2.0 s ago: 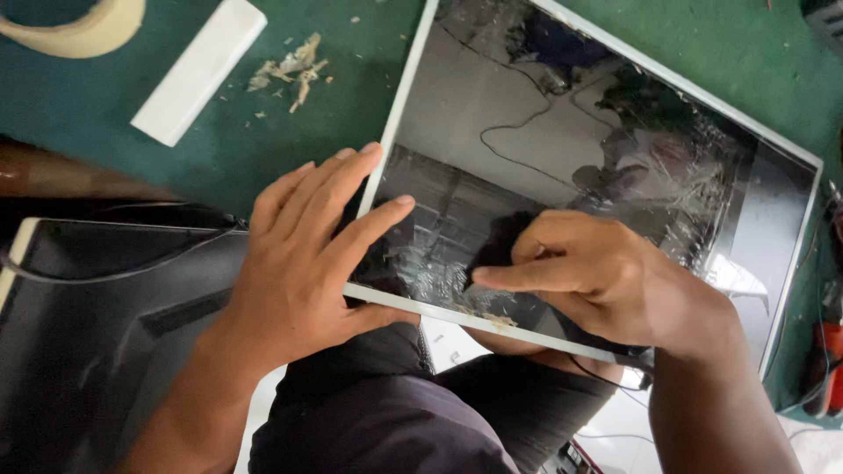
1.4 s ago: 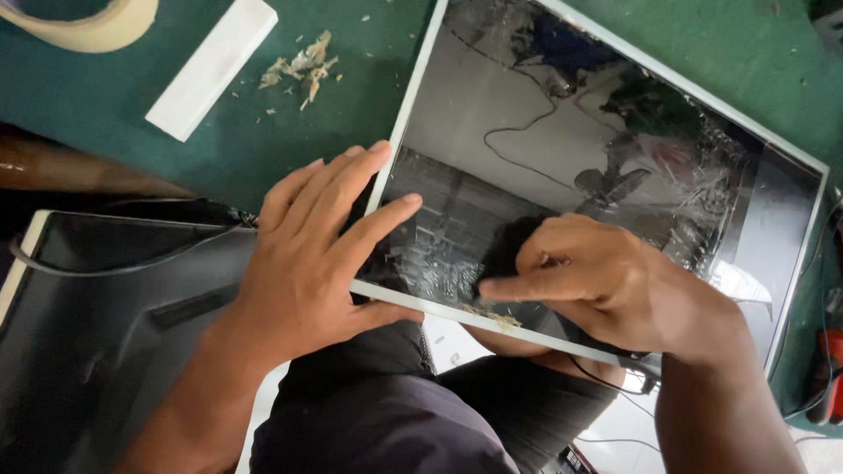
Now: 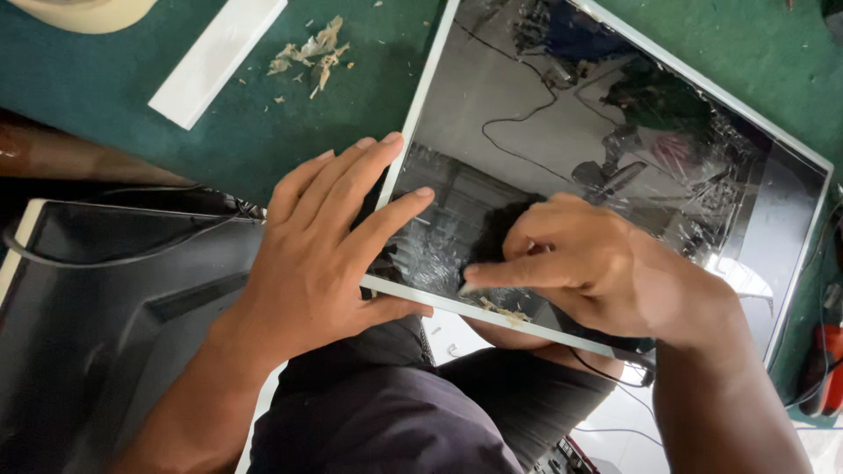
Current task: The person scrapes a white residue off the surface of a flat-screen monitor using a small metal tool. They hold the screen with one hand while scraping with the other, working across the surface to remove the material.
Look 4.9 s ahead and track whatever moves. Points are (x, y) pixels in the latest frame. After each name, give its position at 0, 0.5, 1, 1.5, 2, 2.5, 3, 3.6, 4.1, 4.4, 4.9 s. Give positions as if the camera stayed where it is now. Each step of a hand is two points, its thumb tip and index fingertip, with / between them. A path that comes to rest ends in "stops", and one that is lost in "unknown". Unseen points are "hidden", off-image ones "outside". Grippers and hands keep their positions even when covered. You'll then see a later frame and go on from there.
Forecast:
small flat metal scraper blade: (468, 287) (478, 298) (500, 300) (495, 301) (542, 299) outside outside outside outside outside (563, 301)
left hand: (443, 310)/(427, 191) (443, 312)/(427, 192) (444, 310)/(428, 194) (447, 310)/(430, 196) (439, 323)/(439, 210) outside/(552, 469) outside outside/(552, 466) (504, 329)/(508, 325) (429, 330)/(463, 323) (301, 275)/(315, 256)
right hand: (525, 268)/(473, 276) (535, 276)/(482, 284) (548, 278)/(500, 289) (547, 274)/(499, 283) (598, 293)/(562, 292) outside/(690, 470) outside outside outside outside/(692, 473) (591, 322)/(578, 300)

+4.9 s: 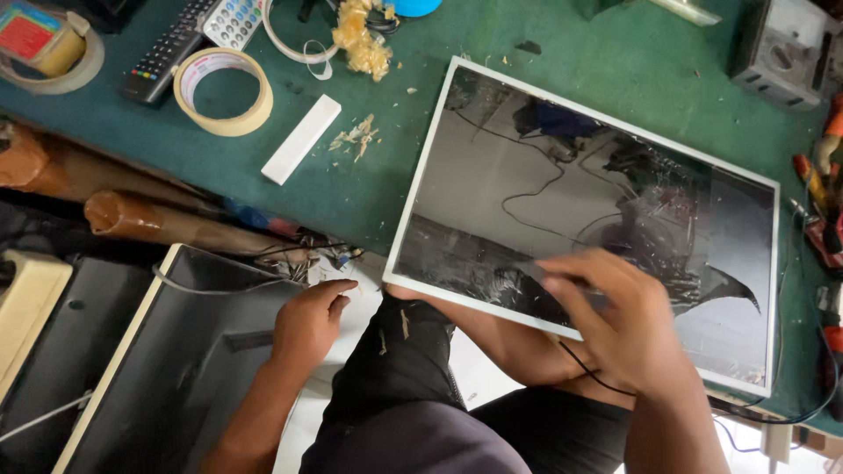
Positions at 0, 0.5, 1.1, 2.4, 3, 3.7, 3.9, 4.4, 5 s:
small flat metal scraper blade: (532, 270) (442, 225) (430, 221) (403, 221) (412, 223) (479, 203) (467, 235) (457, 225) (472, 210)
left hand: (344, 301)/(354, 284) (340, 270)/(342, 258) (412, 189)/(414, 154) (402, 181)/(412, 157) (400, 180)/(411, 157) (405, 179)/(413, 154) (408, 179)/(416, 153) (410, 175)/(417, 151) (404, 179)/(414, 154)
right hand: (553, 282)/(543, 269) (460, 232)/(445, 215) (449, 228)/(435, 218) (420, 237)/(418, 242) (432, 234)/(417, 233) (484, 224)/(480, 210) (477, 231)/(473, 229) (478, 233)/(462, 219) (498, 227)/(480, 221)

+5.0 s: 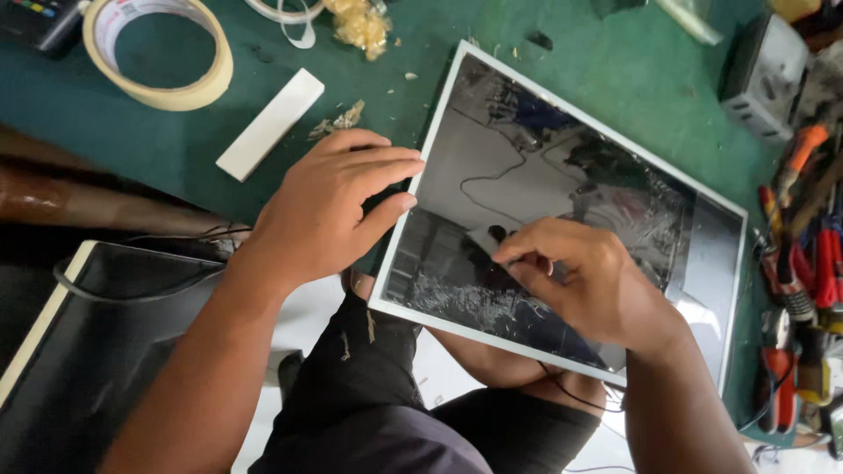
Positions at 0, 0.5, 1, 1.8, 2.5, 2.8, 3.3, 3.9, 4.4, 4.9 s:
small flat metal scraper blade: (485, 241) (472, 249) (442, 268) (426, 307) (456, 262) (452, 272) (466, 259) (473, 250) (442, 257) (418, 293)
left hand: (410, 198)/(420, 165) (402, 202)/(412, 167) (402, 203)/(412, 166) (403, 202)/(414, 166) (403, 202)/(413, 169) (404, 203)/(415, 166) (402, 203)/(412, 168) (403, 199)/(414, 167) (392, 193)/(414, 168) (385, 185)/(415, 166)
right hand: (513, 264)/(494, 256) (496, 250)/(492, 241) (467, 271)/(467, 276) (456, 301)/(454, 300) (477, 282)/(472, 286) (474, 291)/(471, 285) (483, 279)/(484, 282) (487, 268)/(486, 269) (475, 265)/(474, 269) (447, 297)/(447, 295)

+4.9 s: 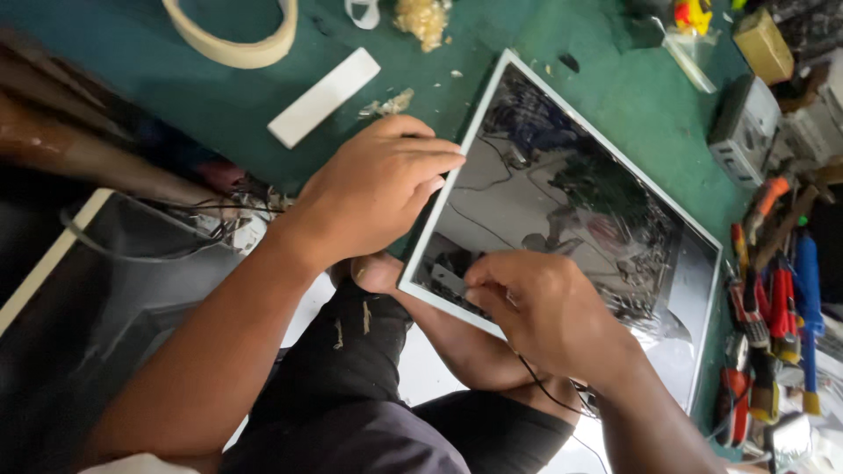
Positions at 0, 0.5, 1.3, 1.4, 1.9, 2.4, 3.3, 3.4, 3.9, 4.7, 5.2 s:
small flat metal scraper blade: (449, 279) (475, 248) (495, 232) (476, 258) (494, 255) (498, 266) (486, 246) (502, 210) (447, 277) (487, 204) (442, 266)
right hand: (478, 285)/(477, 284) (490, 271)/(489, 274) (509, 254)/(508, 257) (493, 273)/(497, 276) (510, 278)/(508, 282) (514, 284)/(518, 284) (507, 256)/(508, 262) (513, 238)/(513, 242) (475, 278)/(477, 283) (503, 227)/(501, 231) (470, 273)/(472, 274)

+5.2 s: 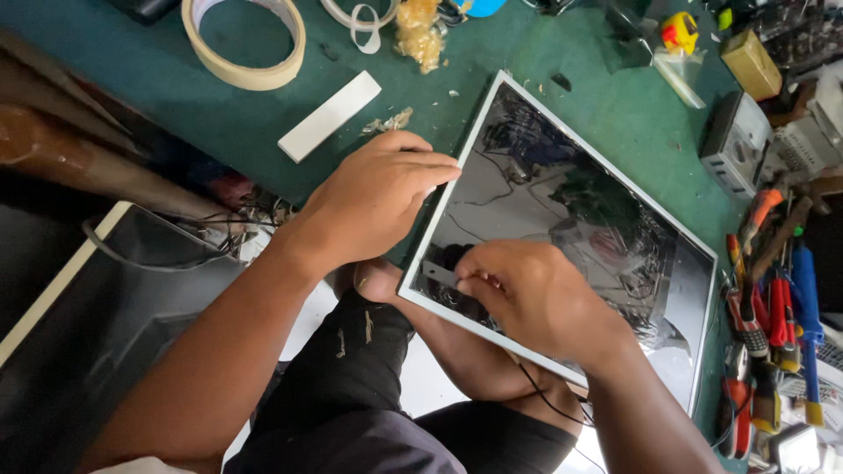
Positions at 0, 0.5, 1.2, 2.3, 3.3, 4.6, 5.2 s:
small flat metal scraper blade: (440, 274) (467, 237) (447, 292) (598, 446) outside (543, 292) (548, 291)
left hand: (422, 185)/(455, 172) (420, 187)/(455, 173) (418, 182)/(453, 171) (545, 473)/(561, 415) (583, 417)/(590, 399) (475, 337)/(499, 217) (492, 332)/(495, 216)
right hand: (467, 280)/(469, 280) (485, 259)/(481, 262) (477, 291)/(471, 290) (600, 448)/(610, 448) outside (564, 315)/(559, 283) (568, 317)/(555, 286)

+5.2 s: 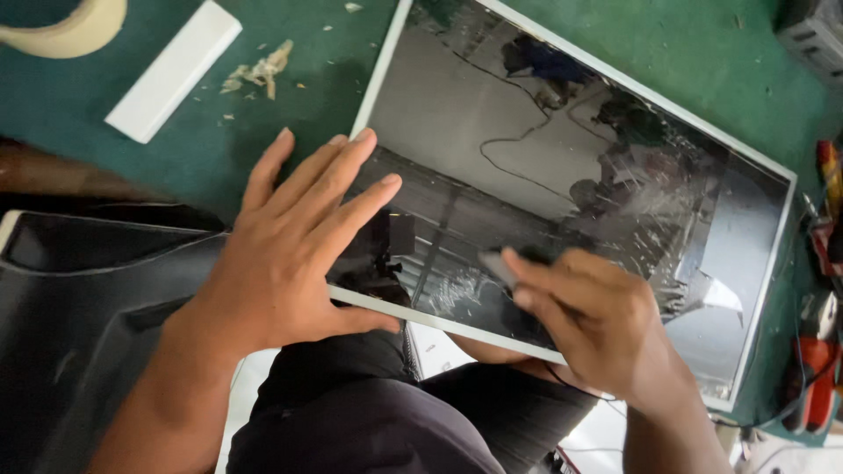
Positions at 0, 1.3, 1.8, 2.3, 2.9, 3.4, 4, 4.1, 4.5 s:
small flat metal scraper blade: (498, 266) (476, 294) (468, 295) (470, 312) (463, 292) (461, 267) (459, 280) (457, 281) (451, 317)
right hand: (525, 298)/(506, 259) (507, 317)/(486, 280) (501, 320)/(477, 282) (498, 338)/(475, 294) (495, 317)/(475, 277) (493, 296)/(472, 259) (493, 308)/(472, 275) (492, 311)/(469, 277) (492, 325)/(460, 298)

